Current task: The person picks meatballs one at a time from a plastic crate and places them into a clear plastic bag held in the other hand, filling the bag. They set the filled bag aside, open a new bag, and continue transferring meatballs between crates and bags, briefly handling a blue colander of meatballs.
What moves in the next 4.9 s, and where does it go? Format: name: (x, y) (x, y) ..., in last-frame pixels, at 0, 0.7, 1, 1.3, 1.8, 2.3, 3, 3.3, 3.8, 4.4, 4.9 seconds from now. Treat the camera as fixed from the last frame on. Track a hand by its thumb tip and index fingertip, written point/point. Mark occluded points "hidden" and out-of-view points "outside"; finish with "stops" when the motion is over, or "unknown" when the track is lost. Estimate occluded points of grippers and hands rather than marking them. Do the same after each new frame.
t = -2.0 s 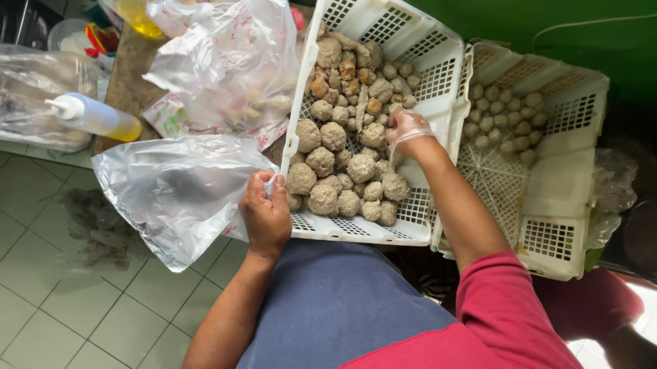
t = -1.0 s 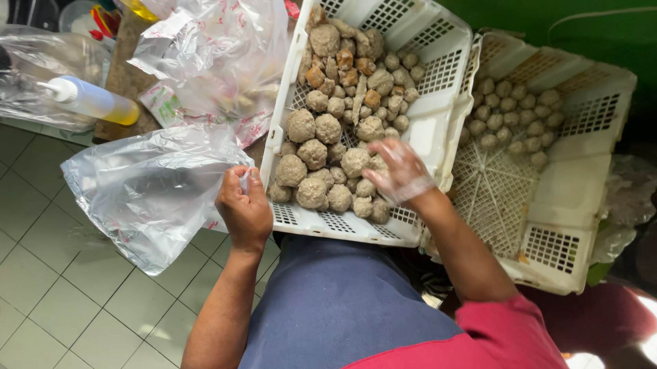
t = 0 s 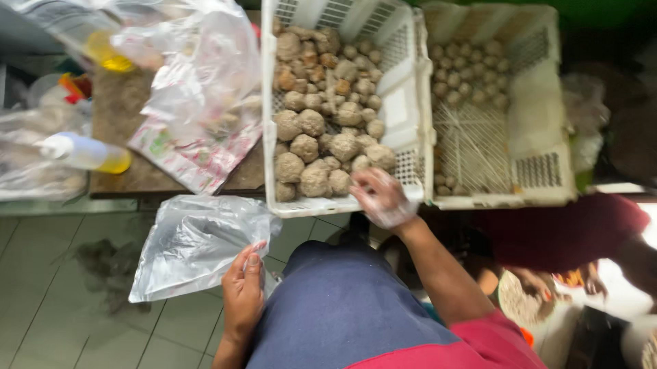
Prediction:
clear plastic bag: (203, 244) (205, 259) (210, 244) (212, 227) (219, 234) (213, 233) (224, 258) (360, 238) (389, 187) (378, 181) (350, 148)
left hand: (254, 258)/(263, 245) (240, 272)/(248, 258) (242, 244)/(240, 227) (244, 223)/(240, 209) (261, 229)/(241, 215) (264, 229)/(242, 219) (322, 260)/(307, 236) (396, 278)/(420, 262) (368, 165)/(356, 138) (358, 197)/(336, 154) (379, 196)/(366, 159)
right hand: (349, 190)/(351, 183) (329, 152)/(333, 148) (325, 147)/(331, 118) (455, 115)/(455, 104) (420, 112)/(425, 84) (441, 99)/(459, 69) (413, 205)/(409, 198) (360, 236)/(345, 222) (382, 188)/(371, 180) (452, 121)/(445, 112) (430, 192)/(385, 190)

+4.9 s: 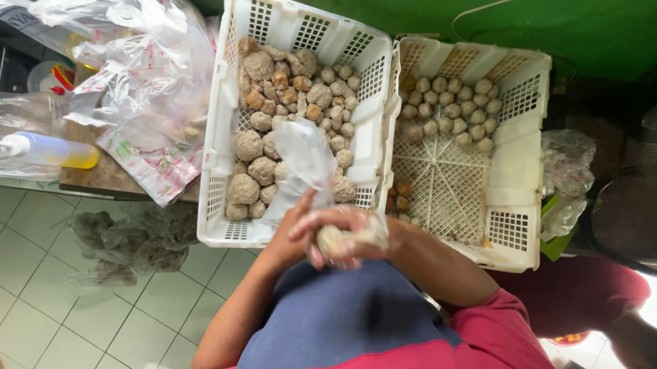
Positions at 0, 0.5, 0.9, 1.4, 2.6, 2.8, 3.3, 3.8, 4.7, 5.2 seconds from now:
clear plastic bag: (303, 174) (259, 187) (322, 203) (324, 192) stops
small round meatball: (330, 240) (302, 198) (295, 218) hidden hidden hidden hidden hidden hidden hidden
small round meatball: hidden hidden hidden hidden (420, 143) (369, 199) hidden hidden hidden hidden
left hand: (325, 228)/(318, 188) (270, 217)/(268, 192) (265, 227)/(266, 200) (287, 214)/(290, 187) (285, 211)/(287, 183) (283, 213)/(285, 185) (282, 216)/(284, 188) (280, 214)/(285, 188) (276, 216)/(280, 188) (275, 217)/(279, 188)
right hand: (343, 248)/(306, 235) (303, 196)/(286, 185) (370, 218)/(381, 180) (417, 148)/(421, 136) (405, 152)/(406, 146) (368, 217)/(355, 197) (416, 125)/(415, 117) (422, 155)/(411, 166) (410, 146)/(399, 146) (458, 141)/(453, 123)

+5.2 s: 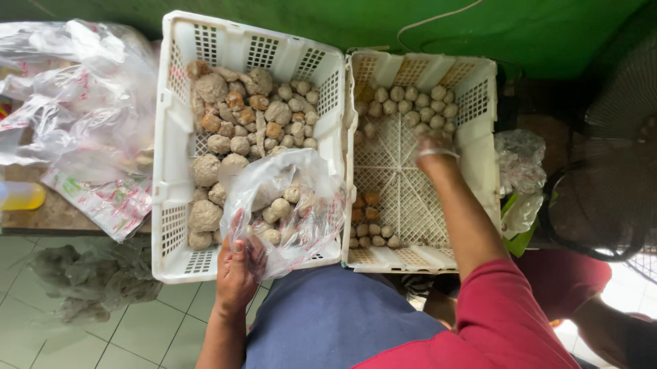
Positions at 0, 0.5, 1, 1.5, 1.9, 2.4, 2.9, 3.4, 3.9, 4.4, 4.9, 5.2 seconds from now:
left hand: (239, 243)/(243, 211) (241, 241)/(245, 209) (240, 241)/(244, 210) (237, 243)/(243, 212) (237, 244)/(245, 213) (234, 245)/(243, 213) (235, 244)/(242, 213) (232, 244)/(241, 213) (229, 246)/(236, 216) (232, 242)/(237, 212) (226, 244)/(233, 215) (227, 245)/(233, 215)
right hand: (421, 146)/(415, 129) (348, 210)/(336, 198) (399, 139)/(402, 129) (334, 189)/(322, 179) (385, 139)/(389, 132) (351, 143)/(348, 141) (362, 166)/(353, 159) (426, 147)/(427, 136) (351, 191)/(338, 169) (419, 149)/(413, 139) (394, 151)/(393, 136) (415, 149)/(415, 136)

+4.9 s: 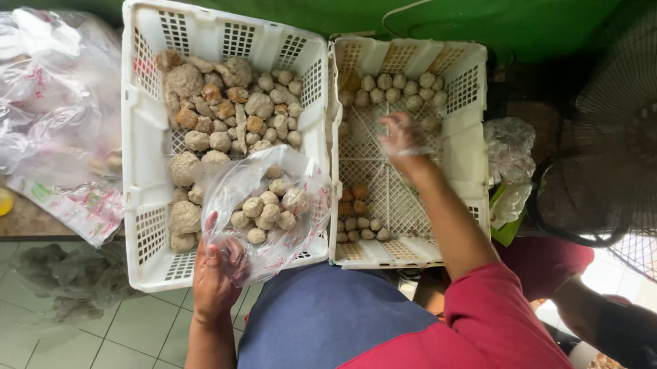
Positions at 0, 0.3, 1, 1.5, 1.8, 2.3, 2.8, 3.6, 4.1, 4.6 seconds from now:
small round meatball: hidden (420, 178) (416, 190) (413, 199) (411, 205) hidden hidden hidden hidden hidden
left hand: (209, 245)/(216, 213) (210, 246)/(217, 213) (210, 242)/(222, 208) (217, 246)/(232, 209) (216, 246)/(230, 209) (209, 243)/(220, 210) (205, 249)/(218, 217) (201, 246)/(210, 215) (201, 244)/(210, 213) (203, 243)/(212, 210)
right hand: (383, 140)/(381, 124) (405, 137)/(404, 123) (413, 171)/(419, 157) (431, 232)/(432, 227) (397, 207)/(395, 209) (353, 111)/(354, 97) (345, 128)/(340, 125) (344, 124)/(339, 111) (309, 200)/(287, 176) (348, 130)/(346, 122)

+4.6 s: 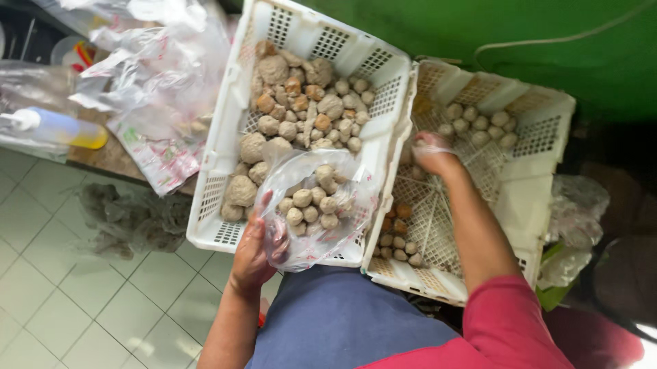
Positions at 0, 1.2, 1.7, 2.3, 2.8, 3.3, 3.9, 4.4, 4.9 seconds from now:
small round meatball: hidden hidden hidden hidden hidden hidden hidden (461, 111) (431, 154)
left hand: (257, 221)/(270, 194) (261, 222)/(277, 195) (267, 221)/(283, 193) (268, 221)/(282, 191) (264, 224)/(278, 195) (259, 225)/(270, 197) (254, 225)/(265, 197) stops
right hand: (409, 151)/(409, 142) (375, 199)/(363, 172) (417, 176)/(420, 177) (398, 152)/(400, 147) (375, 194)/(371, 172) (471, 140)/(477, 133) (425, 130)/(423, 120) (401, 165)/(394, 154) (443, 123)/(445, 104)

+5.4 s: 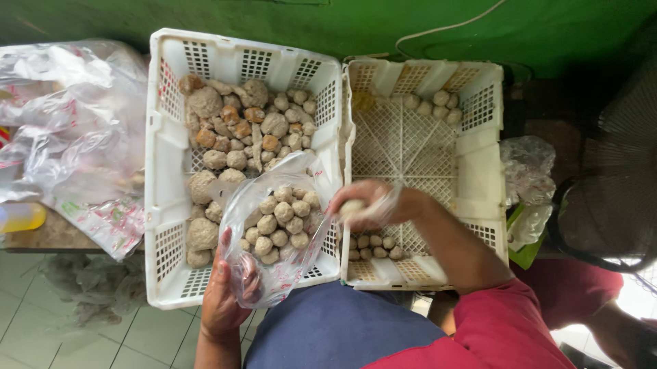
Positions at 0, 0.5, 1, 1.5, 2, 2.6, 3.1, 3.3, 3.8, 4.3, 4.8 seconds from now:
small round meatball: (412, 101) (381, 134) (346, 172) hidden hidden hidden hidden hidden hidden hidden hidden
small round meatball: hidden hidden hidden hidden hidden hidden (439, 110) (413, 130) (342, 188) hidden hidden
small round meatball: hidden hidden hidden hidden (452, 117) (452, 117) (452, 117) (452, 117) (452, 117) (393, 150) (295, 203)
right hand: (342, 223)/(327, 212) (396, 101)/(400, 95) (349, 181)/(334, 169) (414, 112)/(415, 104) (369, 168)/(353, 159) (418, 128)/(425, 115) (342, 186)/(329, 163) (412, 108)/(416, 92) (344, 202)/(329, 179) (435, 131)/(435, 116) (344, 196)/(329, 176)

